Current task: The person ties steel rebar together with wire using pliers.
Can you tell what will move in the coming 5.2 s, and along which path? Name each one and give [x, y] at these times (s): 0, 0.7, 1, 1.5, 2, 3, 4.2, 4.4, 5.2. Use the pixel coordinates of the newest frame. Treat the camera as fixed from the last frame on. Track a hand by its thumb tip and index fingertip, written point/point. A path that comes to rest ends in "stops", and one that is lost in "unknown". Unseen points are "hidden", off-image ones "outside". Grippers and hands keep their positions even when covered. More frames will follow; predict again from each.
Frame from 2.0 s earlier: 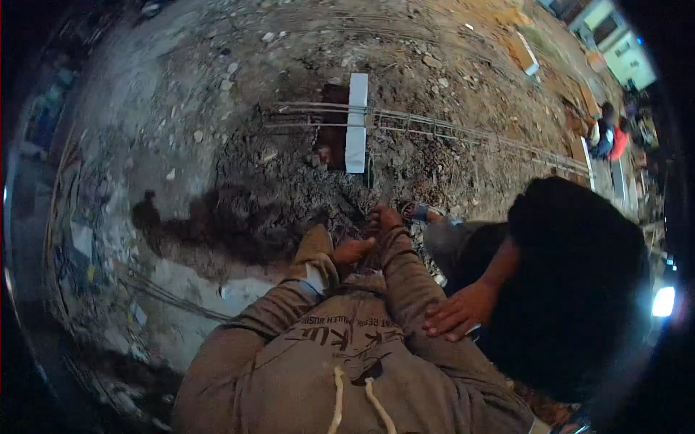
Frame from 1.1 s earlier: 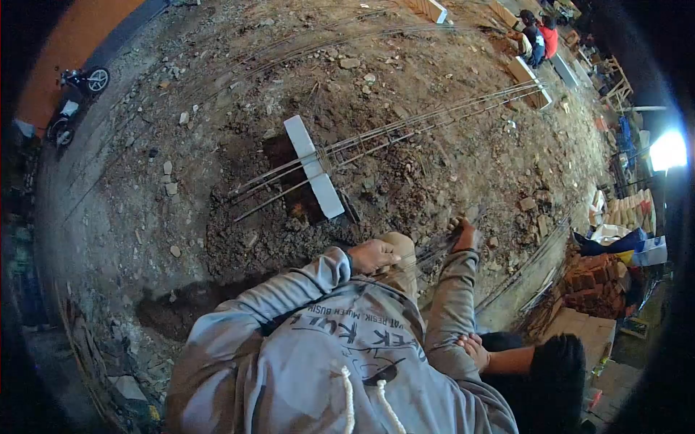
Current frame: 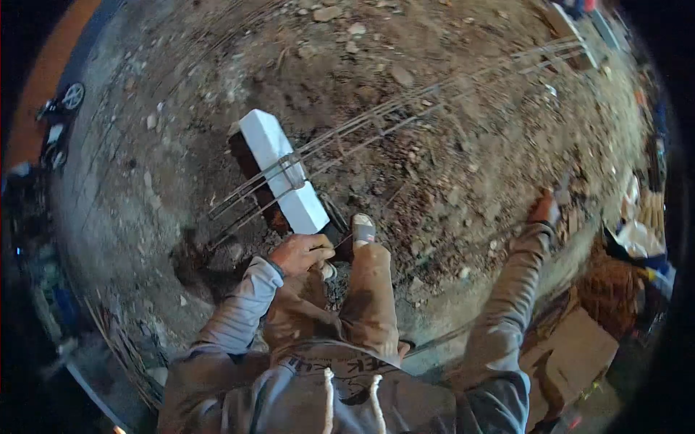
long steel rebar cage: [375, 122] [375, 122] [375, 122] [375, 122] [330, 142] [328, 138] [333, 144] [338, 139] [328, 142]
bunch of steel stirrups: [293, 170] [293, 170] [293, 170] [291, 168] [295, 161] [276, 169] [290, 169] [287, 175] [279, 171]
left hand: [332, 252]/[328, 253] [295, 210]/[293, 207] [286, 189]/[282, 187] [296, 177]/[282, 177] [285, 156]/[281, 160] [271, 170]/[270, 169] [286, 176]/[283, 176] [287, 180]/[281, 181] [276, 179]/[276, 176]
right hand: [547, 187]/[540, 187] [349, 177]/[349, 176] [321, 145]/[326, 145] [303, 162]/[304, 159] [295, 159]/[297, 156] [287, 151]/[293, 150] [299, 166]/[301, 161] [299, 159]/[303, 155] [286, 154]/[292, 154]

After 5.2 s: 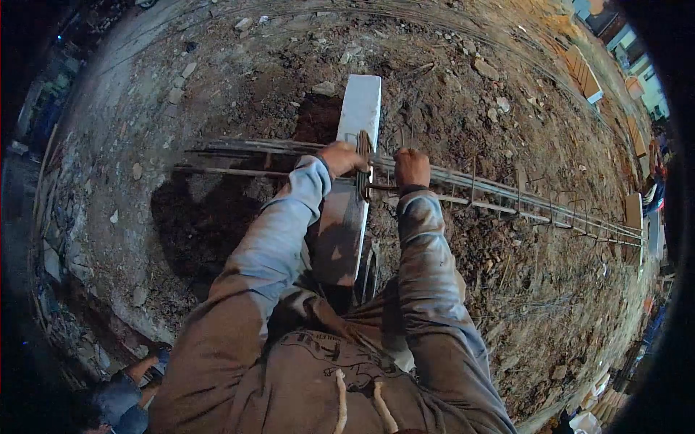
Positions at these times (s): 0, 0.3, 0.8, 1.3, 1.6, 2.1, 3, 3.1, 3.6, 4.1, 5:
thin tie wire: hidden hidden hidden hidden hidden [313, 163] hidden hidden hidden hidden [321, 198]
bunch of steel stirrups: [364, 165] [299, 154] [278, 168] [287, 171] [307, 171] [272, 171] [236, 165] stops
left hand: [367, 168]/[365, 165] [300, 150]/[299, 150] [278, 171]/[270, 156] [288, 172]/[284, 171] [307, 170]/[307, 172] [272, 166]/[273, 169] [329, 202]/[313, 186] [328, 202]/[314, 189] [327, 197]/[317, 191] [321, 193]/[315, 192] [318, 189]/[323, 179]
right hand: [402, 149]/[402, 157] [403, 143]/[405, 148] [393, 167]/[398, 170] [399, 164]/[404, 172] [332, 174]/[339, 173] [316, 185]/[325, 187] [478, 140]/[453, 130] [540, 139]/[523, 126] [356, 243]/[347, 239] [315, 241]/[318, 233] [323, 204]/[323, 194]

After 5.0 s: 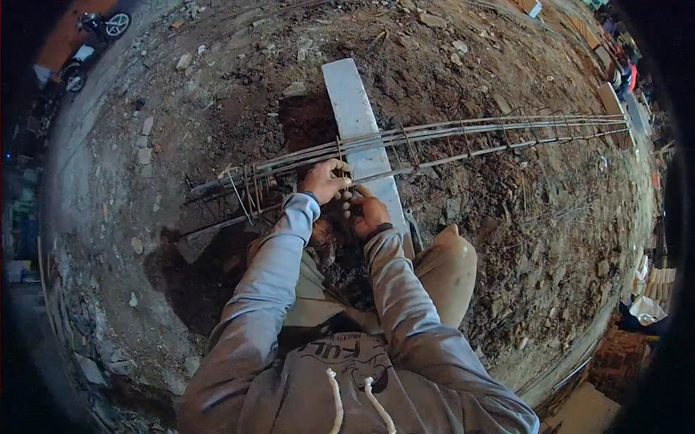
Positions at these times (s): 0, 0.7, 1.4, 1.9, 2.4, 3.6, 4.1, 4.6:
left hand: [347, 181]/[347, 170] [352, 180]/[349, 167] [345, 185]/[349, 179] [346, 192]/[336, 182] [339, 196]/[333, 185] [334, 186]/[335, 187] stops
right hand: [355, 194]/[350, 185] [352, 190]/[346, 177] [348, 197]/[349, 198] [346, 199]/[348, 197] [349, 196]/[348, 195] [352, 203]/[353, 200] [351, 192]/[357, 180] [347, 189]/[350, 185]

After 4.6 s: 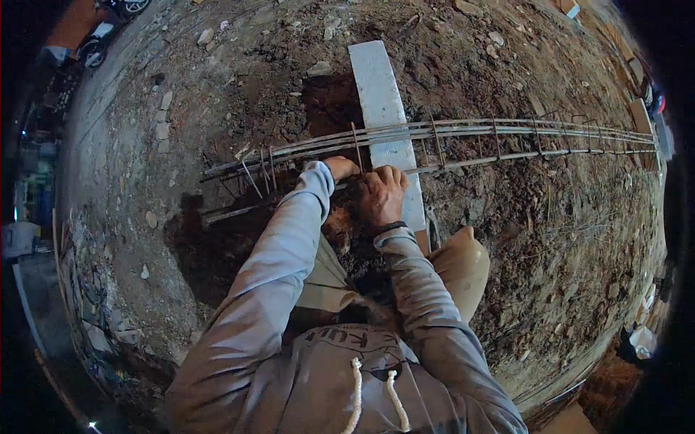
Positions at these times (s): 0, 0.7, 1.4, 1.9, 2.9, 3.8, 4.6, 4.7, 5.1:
steel pliers: [432, 230] [432, 230] [432, 230] [432, 230] [432, 230] [432, 230] [489, 213] [496, 198] [376, 201]
thin tie wire: [362, 177] [362, 177] [362, 184] [366, 191] [371, 179] [370, 221] [391, 243] [390, 246] [382, 242]
left hand: [355, 174]/[357, 174] [357, 169]/[352, 171] [360, 192]/[360, 179] [361, 185]/[357, 183] [362, 185]/[354, 176] [365, 184]/[364, 180] [361, 185]/[361, 181] [360, 185]/[360, 180] [357, 191]/[352, 189]
right hand: [367, 184]/[371, 179] [369, 186]/[372, 180] [369, 185]/[372, 175] [361, 212]/[374, 199] [381, 159]/[394, 156] [486, 201]/[492, 191] [493, 236]/[502, 232] [498, 230]/[502, 229] [436, 231]/[419, 198]

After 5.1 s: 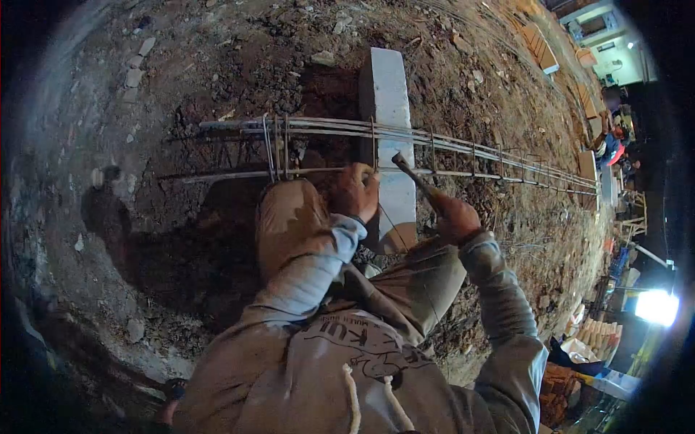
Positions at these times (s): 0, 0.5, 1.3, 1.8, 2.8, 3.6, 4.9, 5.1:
steel pliers: [420, 184] [403, 187] [390, 214] [397, 206] [397, 209] [386, 215] [406, 192] [406, 192]
bunch of steel stirrups: [277, 148] [277, 148] [277, 148] [277, 148] [277, 148] [277, 148] [273, 141] [270, 134]
left hand: [376, 176]/[368, 174] [378, 188]/[374, 187] [387, 184]/[392, 191] [396, 178]/[395, 188] [398, 185]/[405, 195] [384, 185]/[390, 198] [275, 144]/[256, 142] [276, 144]/[272, 147]
right hand: [444, 220]/[431, 191] [434, 210]/[424, 179] [400, 223]/[388, 238] [403, 235]/[419, 227] [397, 236]/[395, 247] [380, 251]/[381, 247] [342, 192]/[342, 194] [321, 188]/[324, 192]

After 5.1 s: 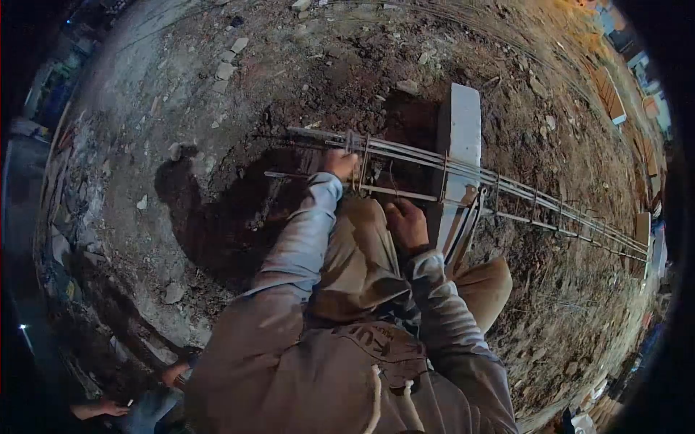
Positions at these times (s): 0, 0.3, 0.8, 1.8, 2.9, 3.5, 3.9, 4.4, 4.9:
thin tie wire: hidden [405, 215] hidden hidden [369, 193] [368, 190] [363, 193] [365, 187] [365, 187]
bunch of steel stirrups: [352, 150] [240, 148] hidden hidden hidden hidden hidden hidden hidden
left hand: [356, 159]/[351, 162] [246, 152]/[247, 156] [294, 230]/[295, 234] [368, 190]/[358, 182] [367, 186]/[364, 175] [366, 186]/[361, 185] [352, 194]/[357, 194] [358, 198]/[363, 191] [348, 191]/[359, 183]
right hand: [390, 206]/[391, 211] [402, 238]/[403, 239] [360, 176]/[370, 182] [394, 243]/[390, 234] [371, 196]/[367, 189] [365, 200]/[370, 194] [364, 193]/[373, 195] [360, 189]/[369, 192] [365, 192]/[373, 193]

